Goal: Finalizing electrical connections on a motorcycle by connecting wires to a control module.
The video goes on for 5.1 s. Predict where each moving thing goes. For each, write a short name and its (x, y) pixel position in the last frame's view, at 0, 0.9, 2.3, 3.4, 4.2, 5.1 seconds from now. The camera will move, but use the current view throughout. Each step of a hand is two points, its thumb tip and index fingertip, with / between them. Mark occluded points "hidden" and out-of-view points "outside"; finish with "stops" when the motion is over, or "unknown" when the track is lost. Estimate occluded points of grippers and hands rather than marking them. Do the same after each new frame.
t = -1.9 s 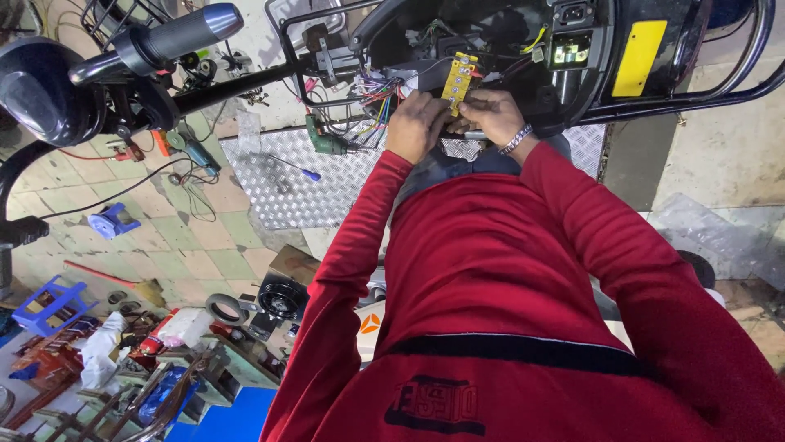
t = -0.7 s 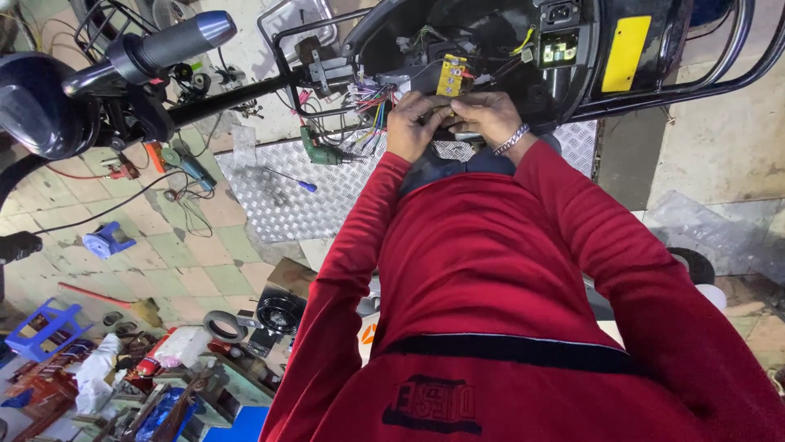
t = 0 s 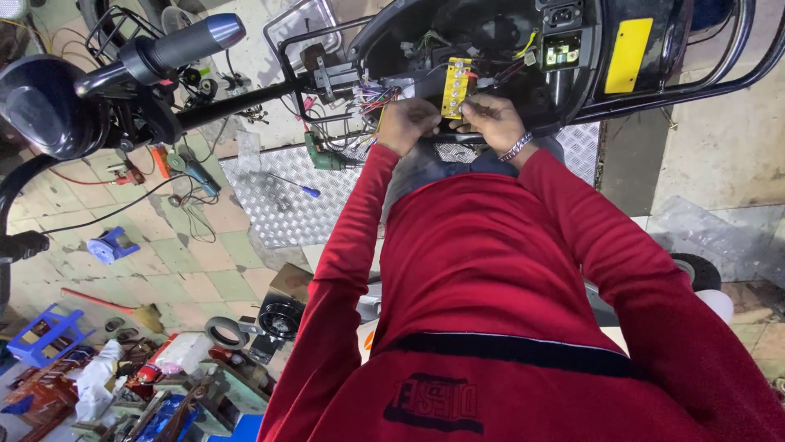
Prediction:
yellow terminal block: (456, 87) (457, 92) (453, 68) (452, 66) (448, 62) (450, 59)
left hand: (441, 121)/(441, 113) (450, 117)/(446, 111) (446, 103)/(452, 87) (457, 96)/(450, 82) (456, 90)/(446, 79) (454, 88)/(446, 76)
right hand: (459, 105)/(458, 105) (455, 115)/(452, 118) (468, 78)/(466, 76) (481, 85)/(480, 85) (462, 68)/(471, 74) (480, 75)/(480, 79)

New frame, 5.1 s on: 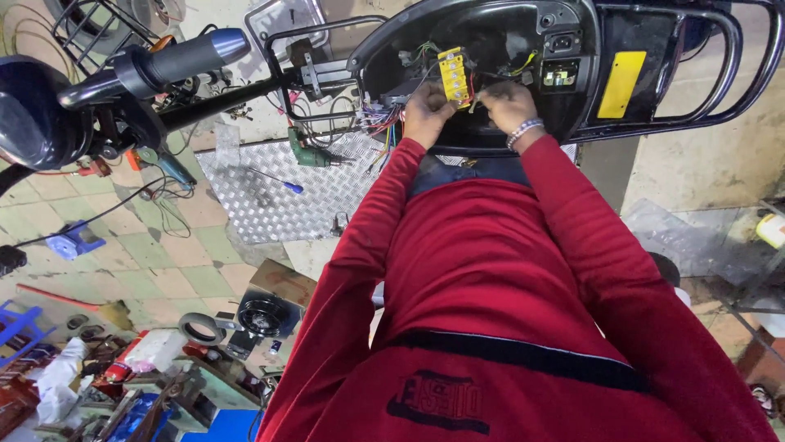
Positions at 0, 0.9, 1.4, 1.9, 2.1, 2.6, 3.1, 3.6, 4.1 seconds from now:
left hand: (457, 105)/(449, 92) (468, 118)/(466, 103) (459, 119)/(463, 102) (455, 114)/(461, 97) (455, 118)/(461, 104) (473, 117)/(454, 100) (471, 114)/(451, 78) (465, 116)/(470, 108) (469, 114)/(467, 108)
right hand: (481, 91)/(481, 95) (468, 115)/(466, 110) (465, 115)/(469, 110) (462, 115)/(470, 111) (461, 115)/(472, 112) (476, 102)/(472, 102) stops

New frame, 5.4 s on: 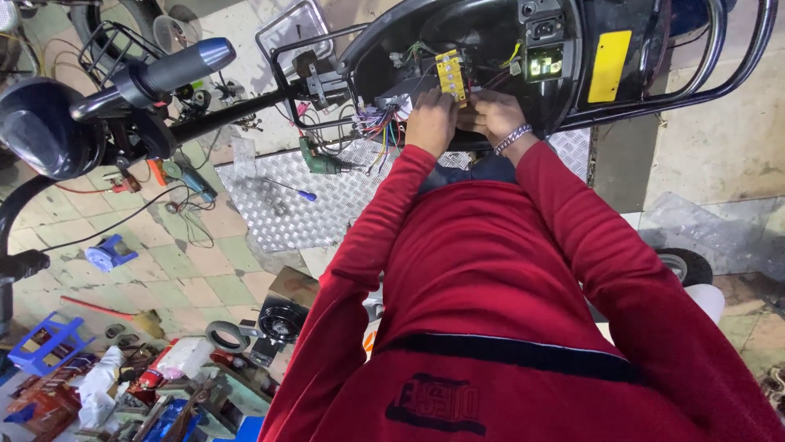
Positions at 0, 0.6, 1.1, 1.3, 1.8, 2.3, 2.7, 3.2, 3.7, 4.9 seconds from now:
left hand: (457, 105)/(451, 102) (453, 60)/(446, 60) (452, 63)/(450, 46) (449, 62)/(448, 59) (449, 65)/(449, 58) (449, 64)/(447, 58) (451, 59)/(444, 56) (445, 63)/(441, 52) (436, 56)/(450, 55) (435, 54)/(437, 63)

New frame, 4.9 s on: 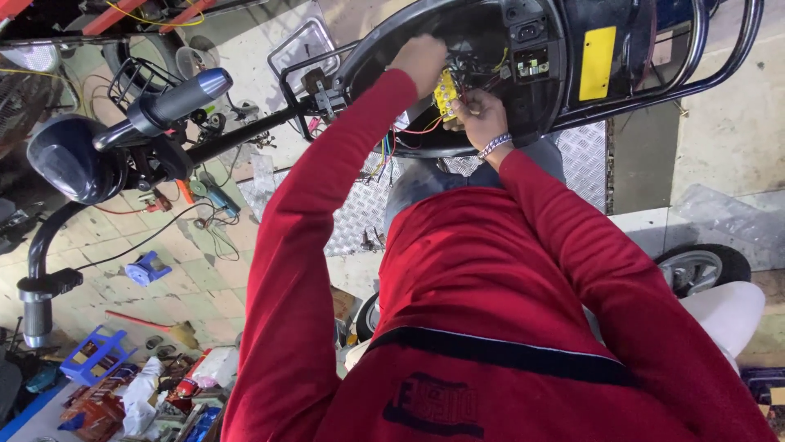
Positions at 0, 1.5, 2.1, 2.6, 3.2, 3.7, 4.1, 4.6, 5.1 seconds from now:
left hand: (429, 63)/(432, 72) (437, 70)/(433, 73) (434, 71)/(430, 53) (436, 62)/(431, 48) (440, 64)/(435, 65) (436, 157)/(430, 153) (460, 124)/(450, 117) (440, 94)/(442, 88) (440, 96)/(428, 90)
right hand: (449, 100)/(456, 104) (451, 98)/(455, 99) (450, 99)/(455, 99) (453, 99)/(454, 99) (454, 101)/(453, 98) (465, 108)/(451, 104) (460, 134)/(469, 128) (484, 105)/(478, 102) (453, 105)/(444, 103)

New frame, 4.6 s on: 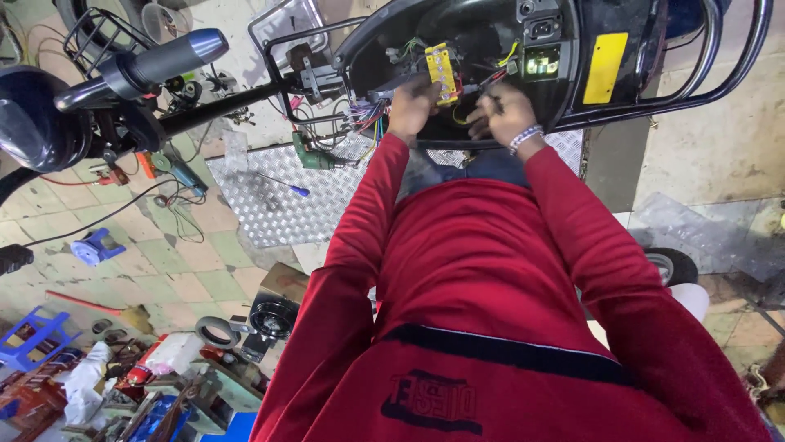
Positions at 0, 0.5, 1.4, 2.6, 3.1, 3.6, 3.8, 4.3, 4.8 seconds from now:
left hand: (441, 83)/(441, 77) (441, 85)/(429, 78) (441, 91)/(434, 74) (444, 104)/(439, 92) (445, 106)/(442, 88) (448, 106)/(441, 91) (445, 106)/(445, 89) (446, 104)/(442, 92) (443, 104)/(424, 81)
right hand: (483, 99)/(477, 96) (452, 96)/(442, 93) (462, 84)/(463, 81) (457, 81)/(460, 75) (463, 81)/(466, 78) (461, 82)/(464, 79) (460, 82)/(464, 80) (459, 81)/(460, 79) (454, 92)/(459, 87)

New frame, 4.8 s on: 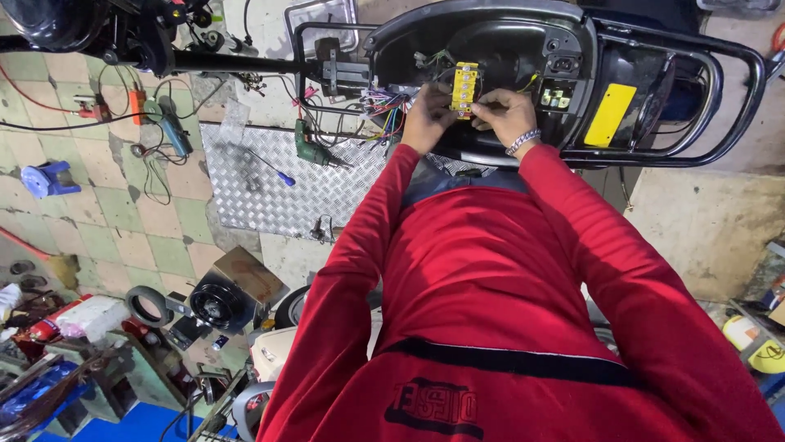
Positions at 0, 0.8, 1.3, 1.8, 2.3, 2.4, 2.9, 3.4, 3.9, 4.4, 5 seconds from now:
left hand: (458, 112)/(447, 86) (438, 52)/(441, 36) (448, 50)/(433, 54) (440, 49)/(437, 53) (442, 45)/(427, 50) (446, 43)/(438, 43) (456, 111)/(461, 98) (458, 110)/(462, 106) (458, 105)/(461, 106) stops

